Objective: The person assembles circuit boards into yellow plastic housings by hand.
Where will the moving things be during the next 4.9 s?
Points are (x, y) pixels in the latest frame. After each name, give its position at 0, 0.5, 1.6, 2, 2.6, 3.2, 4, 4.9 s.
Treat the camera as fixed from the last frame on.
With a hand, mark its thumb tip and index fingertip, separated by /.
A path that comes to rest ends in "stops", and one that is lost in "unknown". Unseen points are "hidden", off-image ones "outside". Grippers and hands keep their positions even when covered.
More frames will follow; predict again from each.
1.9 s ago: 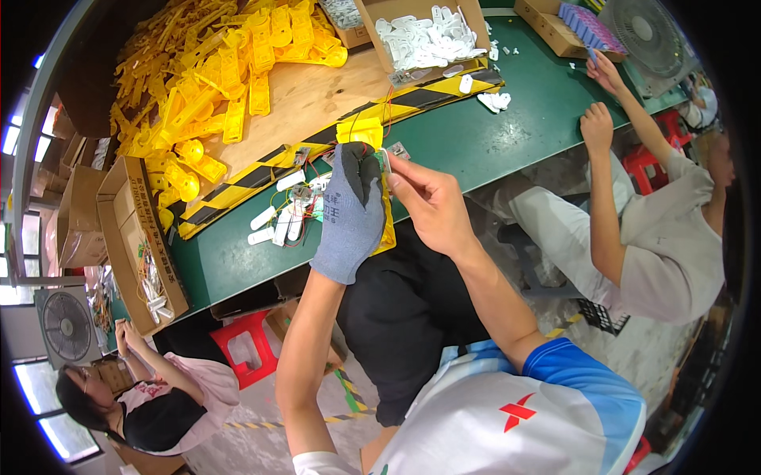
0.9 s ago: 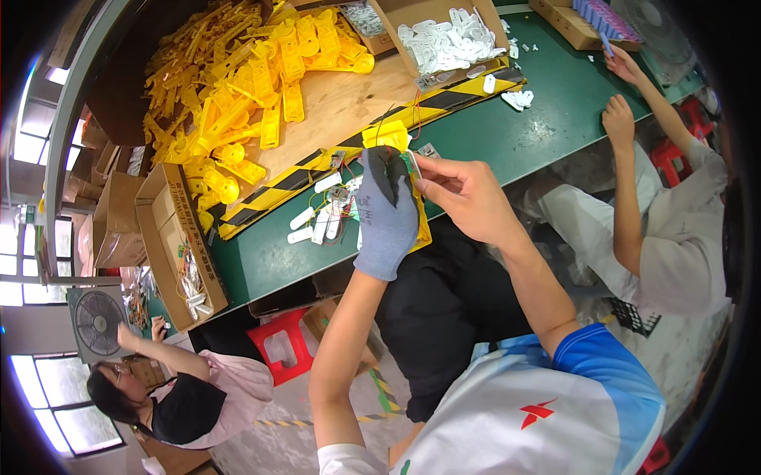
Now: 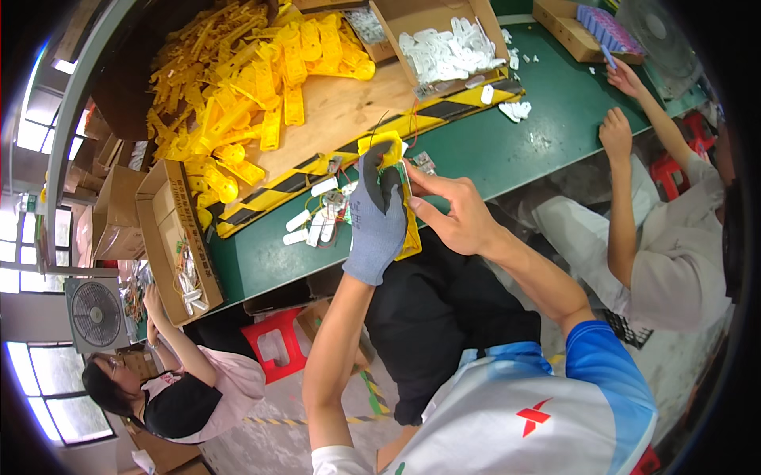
yellow plastic housing: (402, 194) (413, 198) (574, 157) stops
yellow plastic housing: hidden hidden (315, 47) (261, 115) (395, 224) (330, 235) (355, 279) (347, 287)
green circuit board with wires: (401, 173) (388, 193) (558, 79) (558, 79) hidden hidden hidden hidden
green circuit board with wires: hidden hidden hidden hidden (449, 123) (402, 216) (417, 251) (425, 261)
left hand: (394, 180)/(376, 149) (392, 198)/(363, 168) (340, 53)/(310, 45) (281, 128)/(268, 121) (425, 250)/(427, 225) (367, 264)/(369, 228) (386, 261)/(365, 240) (373, 279)/(360, 261)
right hand: (415, 204)/(404, 159) (416, 246)/(416, 172) (552, 146)/(561, 129) (469, 124)/(465, 98) (446, 137)/(448, 115) (416, 209)/(406, 215) (399, 261)/(411, 269) (412, 277)/(399, 238)

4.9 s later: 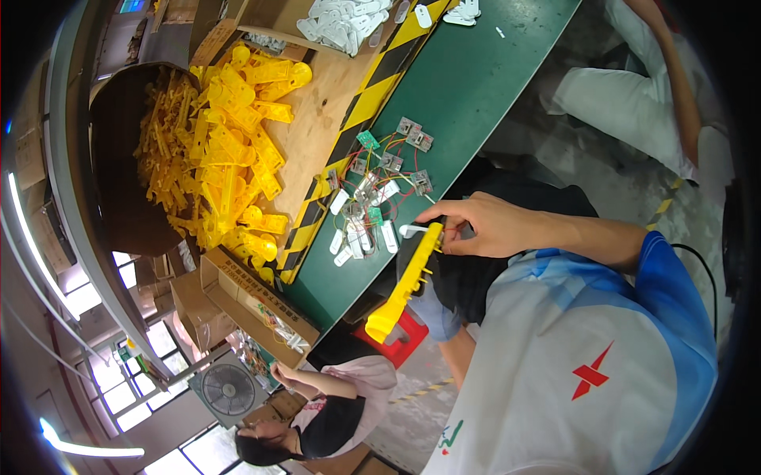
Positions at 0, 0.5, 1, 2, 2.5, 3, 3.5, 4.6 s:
yellow plastic housing: (407, 281) (372, 299) (400, 308) (371, 317) (426, 269) (436, 264) stops
green circuit board with wires: (461, 230) (480, 247) (464, 247) (442, 237) (418, 268) (422, 263) stops
left hand: (426, 262)/(407, 250) (398, 278)/(372, 265) (412, 285)/(400, 280) (391, 299)/(362, 294) (426, 271)/(418, 254) (418, 274)/(431, 252) (421, 276)/(433, 253) (421, 269)/(430, 258)
right hand: (456, 253)/(425, 221) (465, 267)/(448, 247) (454, 266)/(447, 251) (447, 235)/(439, 228) (425, 261)/(418, 254) (433, 256)/(432, 251) (429, 249)/(429, 245) (433, 253)/(434, 250)

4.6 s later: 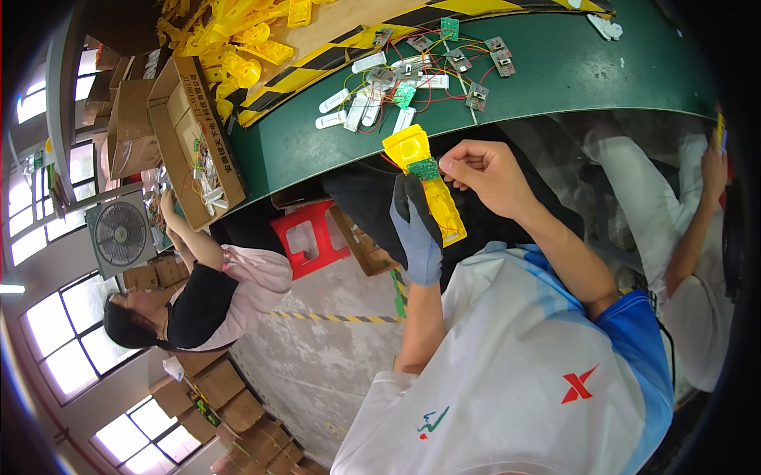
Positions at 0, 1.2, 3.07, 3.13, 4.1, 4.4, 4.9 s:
green circuit board with wires: (424, 170) (428, 182) (428, 175) (428, 174) (441, 182) (443, 177) (439, 185)
left hand: (416, 179)/(428, 175) (414, 208)/(407, 192) (461, 167)/(445, 139) (461, 165)/(445, 138) (474, 169)/(459, 141) (475, 167)/(462, 143) (480, 168)/(465, 149)
right hand: (443, 169)/(441, 168) (440, 191)/(447, 191) (488, 161)/(481, 145) (488, 160)/(480, 143) (493, 173)/(482, 139) (494, 170)/(481, 138) (492, 180)/(475, 142)

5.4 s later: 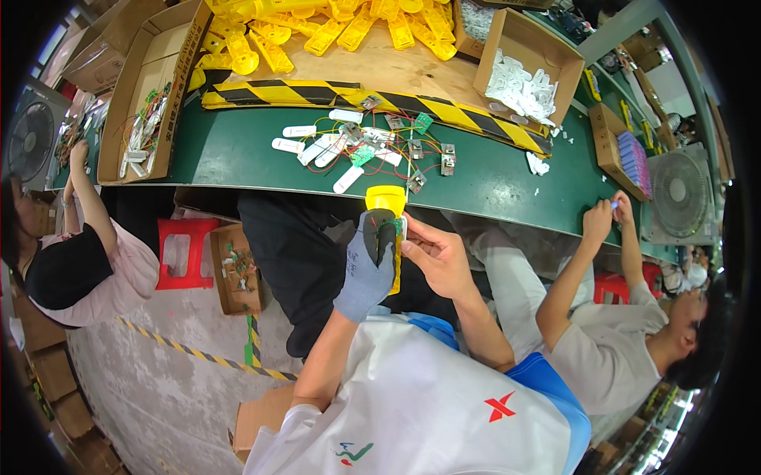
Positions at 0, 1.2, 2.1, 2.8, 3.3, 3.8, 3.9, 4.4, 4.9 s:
yellow plastic housing: (391, 237) (395, 214) (611, 191) (623, 232) stops
green circuit board with wires: (398, 227) (422, 196) (623, 184) (626, 192) (626, 192) hidden hidden hidden hidden
green circuit board with wires: hidden hidden hidden (450, 154) (448, 145) (488, 138) (501, 135) (468, 216) (496, 228)
left hand: (392, 236)/(388, 218) (382, 212)/(372, 187) (406, 226)/(406, 197) (349, 187)/(351, 158) (353, 196)/(354, 169) (422, 166)/(439, 163) (411, 147)/(437, 148) (423, 143)/(443, 142) (450, 201)/(452, 190)
right hand: (404, 246)/(401, 212) (397, 255)/(420, 214) (600, 190)/(607, 199) (433, 196)/(444, 170) (428, 167)/(436, 154) (479, 131)/(479, 124) (481, 128)/(481, 121) (458, 231)/(457, 216) (472, 226)/(477, 213)

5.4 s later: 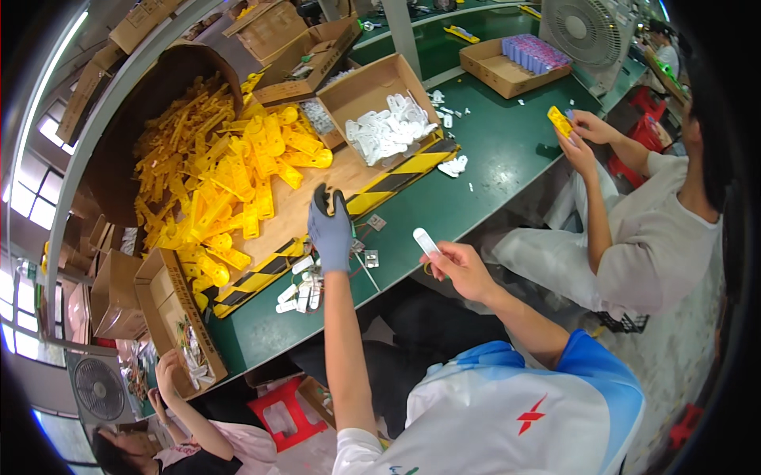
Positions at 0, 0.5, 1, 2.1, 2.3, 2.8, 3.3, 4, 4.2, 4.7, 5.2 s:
yellow plastic housing: hidden (306, 171) (326, 246) (330, 347) (329, 356) (329, 358) (329, 348) (363, 290) (387, 278) (334, 249) (402, 260)
green circuit board with wires: (438, 264) (448, 275) (408, 283) (393, 330) (391, 331) (393, 332) (398, 326) (417, 276) (433, 265) (473, 243) (428, 262)
left hand: (335, 195)/(322, 187) (318, 175)/(313, 170) (270, 230)/(279, 232) (320, 361)/(317, 356) (323, 369)/(318, 365) (329, 373)/(321, 373) (344, 366)/(334, 369) (376, 295)/(362, 304) (383, 288)/(377, 301) (356, 253)/(319, 258) (420, 280)/(383, 255)
right hand: (433, 256)/(423, 265) (441, 274)/(431, 277) (391, 289)/(388, 279) (383, 332)/(392, 331) (380, 336)/(391, 335) (379, 345)/(371, 330) (382, 338)/(366, 325) (400, 287)/(392, 284) (415, 277)/(418, 279) (462, 260)/(455, 246) (424, 246)/(433, 265)

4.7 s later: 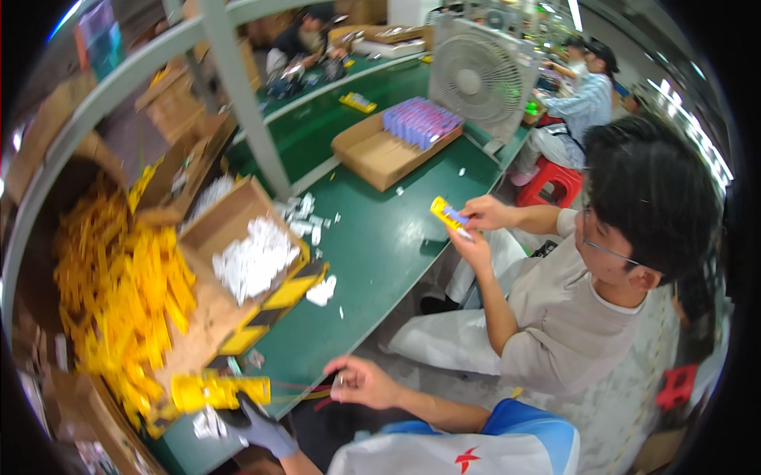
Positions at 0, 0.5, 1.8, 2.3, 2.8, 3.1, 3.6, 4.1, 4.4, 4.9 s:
yellow plastic housing: (221, 391) (283, 394) (260, 406) (277, 410) (266, 411) (264, 421) (274, 408) (275, 413) (278, 414) (277, 419)
green circuit board with wires: (341, 381) (307, 396) (273, 402) (285, 407) (270, 415) (266, 425) (261, 402) (263, 405) stops
left hand: (240, 395)/(212, 398) (303, 410)/(266, 389) (273, 414)/(251, 403) (284, 413)/(266, 403) (274, 414)/(251, 400) (275, 428)/(249, 412) (250, 413)/(274, 399) (251, 416)/(276, 404) (264, 415)/(276, 403) (270, 421)/(277, 412)
right hand: (336, 393)/(328, 379) (299, 383)/(312, 397) (273, 397)/(273, 396) (289, 400)/(291, 397) (279, 415)/(276, 409) (273, 423)/(272, 418) (268, 399)/(264, 394) (269, 402)/(269, 398) stops

